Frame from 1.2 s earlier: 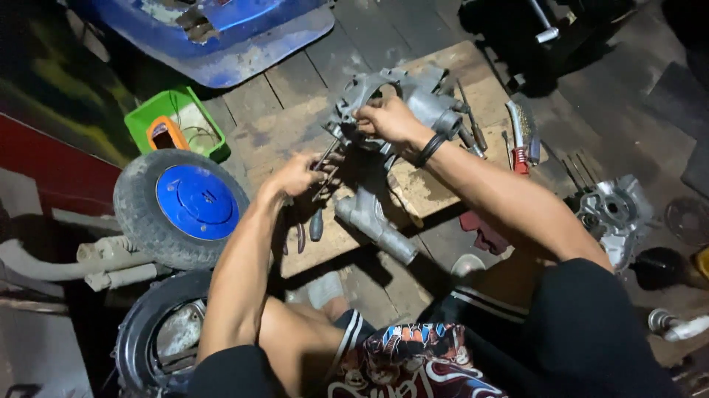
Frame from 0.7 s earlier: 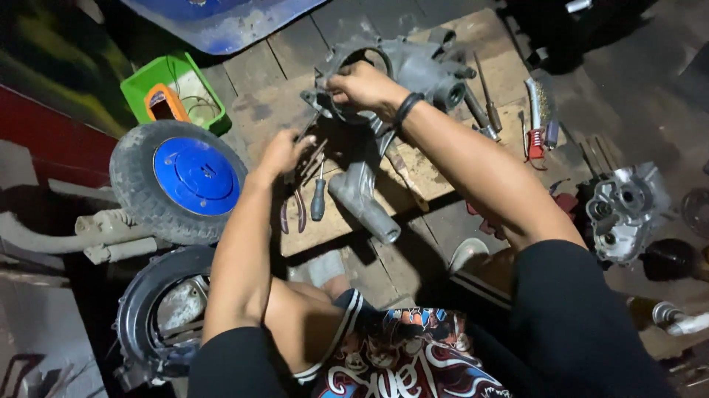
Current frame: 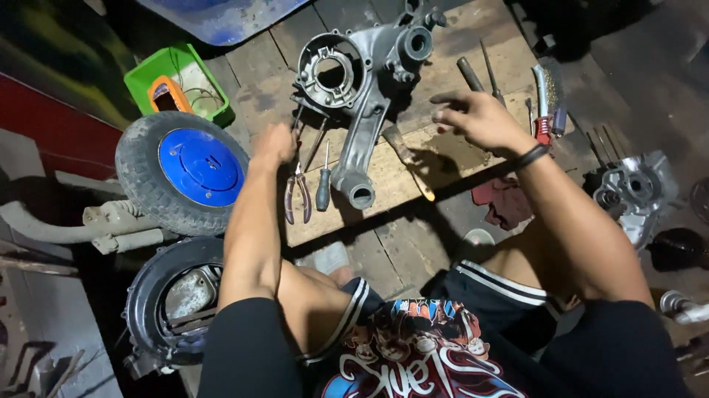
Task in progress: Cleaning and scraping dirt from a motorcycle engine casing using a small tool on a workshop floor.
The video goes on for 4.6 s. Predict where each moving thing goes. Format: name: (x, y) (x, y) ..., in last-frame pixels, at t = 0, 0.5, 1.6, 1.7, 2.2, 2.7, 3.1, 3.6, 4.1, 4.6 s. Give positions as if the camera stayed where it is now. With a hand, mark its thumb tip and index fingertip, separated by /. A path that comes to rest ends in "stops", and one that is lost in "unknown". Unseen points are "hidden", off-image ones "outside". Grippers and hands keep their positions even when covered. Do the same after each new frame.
wooden-handled paintbrush: (407, 160) (407, 160) (406, 231) (395, 236) (420, 222) (434, 201) (411, 211) (408, 206) (458, 190) (473, 160)
left hand: (299, 138)/(291, 144) (296, 144)/(289, 148) (264, 163)/(253, 152) (265, 164)/(254, 152) (288, 162)/(273, 147) (285, 161)/(270, 147) (281, 164)/(268, 149) (290, 159)/(275, 143) (299, 145)/(285, 131) (305, 128)/(302, 115)
right hand: (433, 115)/(432, 106) (425, 143)/(427, 135) (427, 227)/(425, 212) (415, 228)/(410, 215) (428, 213)/(427, 199) (442, 200)/(448, 192) (419, 206)/(423, 197) (417, 203)/(416, 192) (466, 188)/(469, 197) (478, 166)/(478, 172)

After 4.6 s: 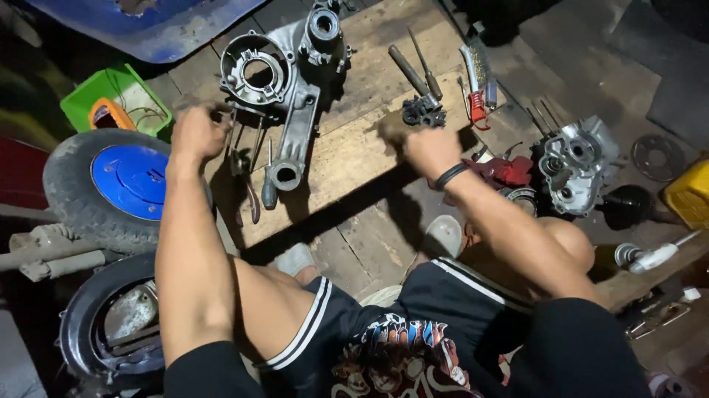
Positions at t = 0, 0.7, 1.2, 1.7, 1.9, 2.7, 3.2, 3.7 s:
wooden-handled paintbrush: (397, 132) (363, 119) (345, 122) (340, 121) (343, 123) (356, 123) (345, 114) (350, 112)
red-handled pliers: (244, 188) (242, 184) (223, 187) (217, 189) stops
grey-handled screwdriver: (269, 180) (269, 180) (269, 180) (272, 173) (266, 180) (201, 131) (199, 123) hidden
left hand: (235, 126)/(232, 114) (244, 170)/(222, 179) (235, 189)/(224, 195) (280, 194)/(266, 187) (278, 203)/(263, 200) (206, 148)/(197, 151) (215, 143)/(212, 137) (224, 127)/(223, 122)
right hand: (414, 144)/(416, 150) (384, 131)/(383, 119) (365, 129)/(377, 125) (363, 129)/(374, 125) (362, 132)/(377, 124) (380, 134)/(383, 119) (368, 120)/(373, 110) (374, 121)/(378, 99)

